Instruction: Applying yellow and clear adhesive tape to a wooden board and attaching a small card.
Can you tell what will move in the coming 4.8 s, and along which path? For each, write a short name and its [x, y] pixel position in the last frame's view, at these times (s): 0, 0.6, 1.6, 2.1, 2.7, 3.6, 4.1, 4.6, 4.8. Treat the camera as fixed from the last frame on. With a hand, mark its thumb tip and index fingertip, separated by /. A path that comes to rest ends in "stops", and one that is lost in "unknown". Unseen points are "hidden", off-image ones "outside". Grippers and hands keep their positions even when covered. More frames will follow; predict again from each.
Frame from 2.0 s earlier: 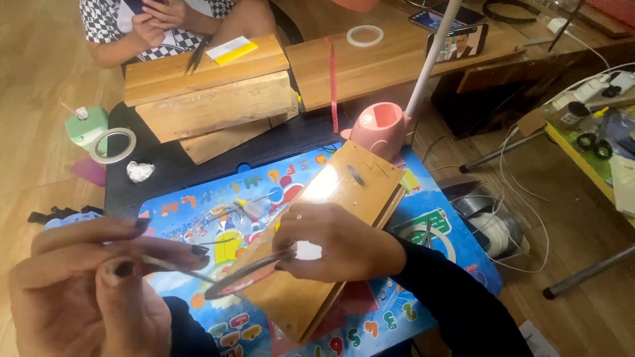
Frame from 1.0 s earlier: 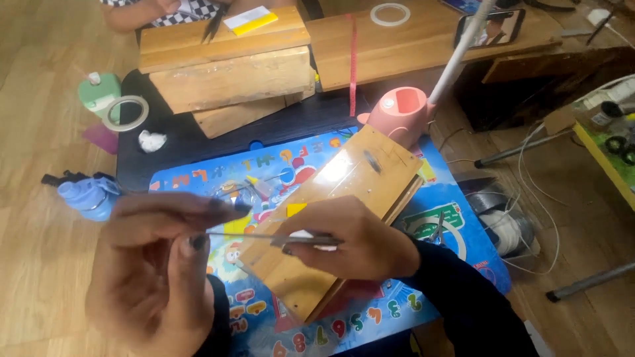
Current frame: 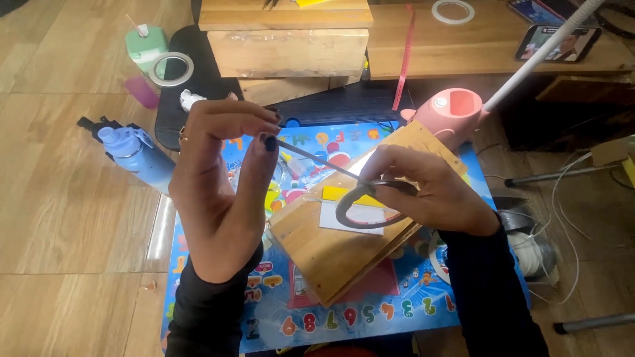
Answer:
thin roll of adhesive tape: [375, 205] [355, 223] [415, 252] [409, 262] [407, 257] hidden hidden hidden hidden
small metal scissors: hidden hidden [467, 234] [465, 240] [462, 241] [458, 242] [457, 238] [449, 238] [451, 235]
left hand: [272, 152]/[269, 137] [242, 147]/[251, 148] [436, 227]/[439, 219] [434, 228]/[436, 221] stops
right hand: [376, 195]/[367, 184] [364, 223]/[354, 205] [465, 247]/[470, 244] [464, 253]/[475, 237] [465, 254]/[471, 242] [468, 258]/[470, 243] [467, 253]/[468, 235] [464, 258]/[464, 242] [466, 257]/[466, 242]

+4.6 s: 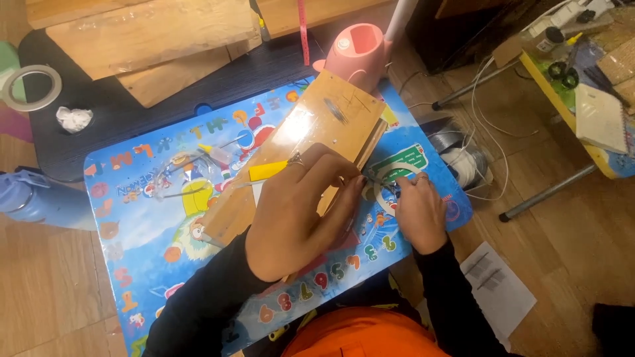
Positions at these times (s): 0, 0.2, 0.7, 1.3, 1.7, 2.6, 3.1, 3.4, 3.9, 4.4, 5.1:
small metal scissors: [388, 185] [389, 182] [402, 176] [385, 225] [391, 222] [366, 187] [341, 194] [342, 187] [333, 183] [325, 183] [323, 189]
left hand: [357, 186]/[358, 179] [359, 187]/[360, 181] [359, 184]/[356, 179] [365, 191]/[361, 182] [357, 191]/[351, 183] [273, 160]/[263, 155] [243, 173]/[240, 156] [240, 172]/[237, 168] [239, 171]/[238, 169] [239, 168]/[244, 173] [243, 174]/[251, 174]
right hand: [405, 199]/[402, 184] [407, 198]/[404, 184] [400, 194]/[404, 168] [395, 234]/[383, 204] [398, 225]/[391, 204] [396, 203]/[379, 169] [373, 203]/[344, 177] [374, 192]/[347, 173] [367, 177]/[342, 167] [356, 171]/[337, 169] [351, 177]/[336, 174]

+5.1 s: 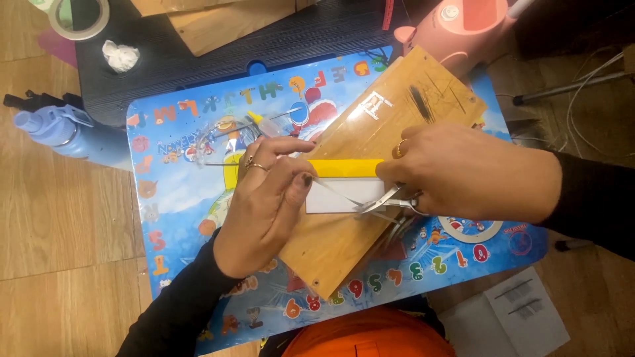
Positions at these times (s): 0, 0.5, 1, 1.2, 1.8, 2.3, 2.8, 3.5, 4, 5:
small metal scissors: [387, 200] [391, 214] [481, 188] [458, 205] [450, 202] hidden hidden hidden hidden hidden
narrow strip of adhesive tape: [336, 192] hidden hidden hidden hidden [373, 200] [349, 186] [336, 188] [339, 188] [333, 189]
left hand: [306, 177]/[314, 177] [348, 198]/[356, 204] [349, 183]/[354, 173] [367, 184]/[371, 173] [370, 196]/[375, 193] [368, 199]/[371, 195] [315, 178]/[315, 173] [297, 182]/[291, 180] [298, 186]/[289, 185] [276, 177]/[286, 161]
right hand: [426, 195]/[406, 185] [421, 220]/[401, 203] [479, 217]/[485, 176] [470, 217]/[465, 180] [465, 193]/[459, 186] [387, 192]/[371, 204] [387, 186]/[378, 180] [380, 194]/[378, 191] [386, 196]/[386, 194] [397, 208]/[397, 209]

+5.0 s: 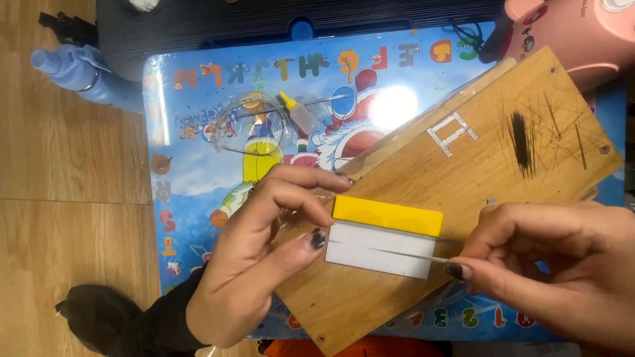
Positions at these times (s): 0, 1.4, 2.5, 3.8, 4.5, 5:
narrow strip of adhesive tape: [385, 252] [392, 256] [393, 237] [389, 236] [393, 231] [394, 237]
left hand: [308, 249]/[326, 226] [345, 277]/[349, 285] [339, 241]/[331, 261] [335, 242]/[334, 241] [328, 228]/[336, 217] [339, 232]/[331, 225]
right hand: [466, 279]/[466, 279] [451, 262]/[449, 260] [456, 259]/[462, 262] [454, 256]/[460, 262] [447, 246]/[456, 256] [447, 250]/[456, 256]

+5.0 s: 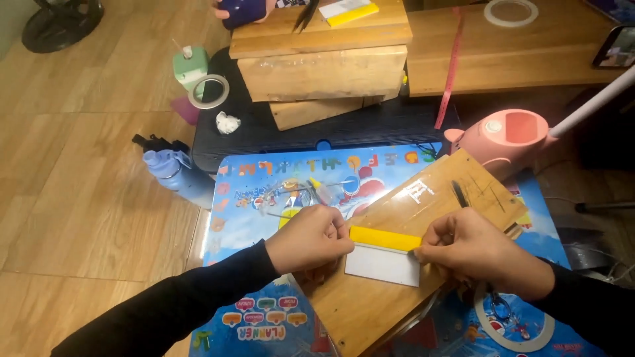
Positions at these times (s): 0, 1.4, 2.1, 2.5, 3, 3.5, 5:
left hand: [347, 243]/[342, 243] [342, 245]/[335, 236] [335, 247]/[332, 234] [330, 234]/[329, 214] [355, 266]/[354, 232] [354, 282]/[360, 240] [399, 276]/[396, 246]
right hand: [420, 258]/[426, 263] [421, 262]/[427, 235] [425, 265]/[427, 258] [431, 258]/[424, 257] [429, 270]/[428, 262] [419, 283]/[417, 261] [428, 267]/[424, 241]

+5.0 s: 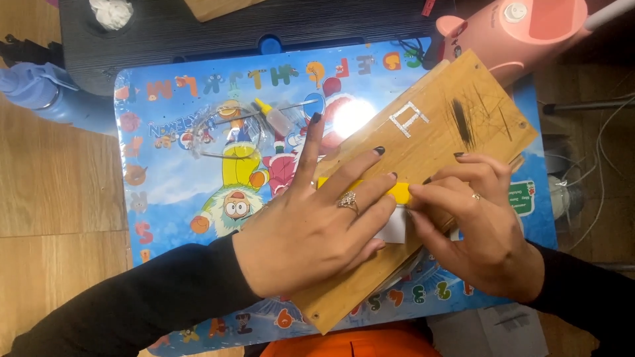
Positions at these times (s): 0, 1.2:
left hand: [386, 234]/[383, 194] [369, 211]/[385, 196]
right hand: [416, 215]/[420, 189] [420, 211]/[422, 159]

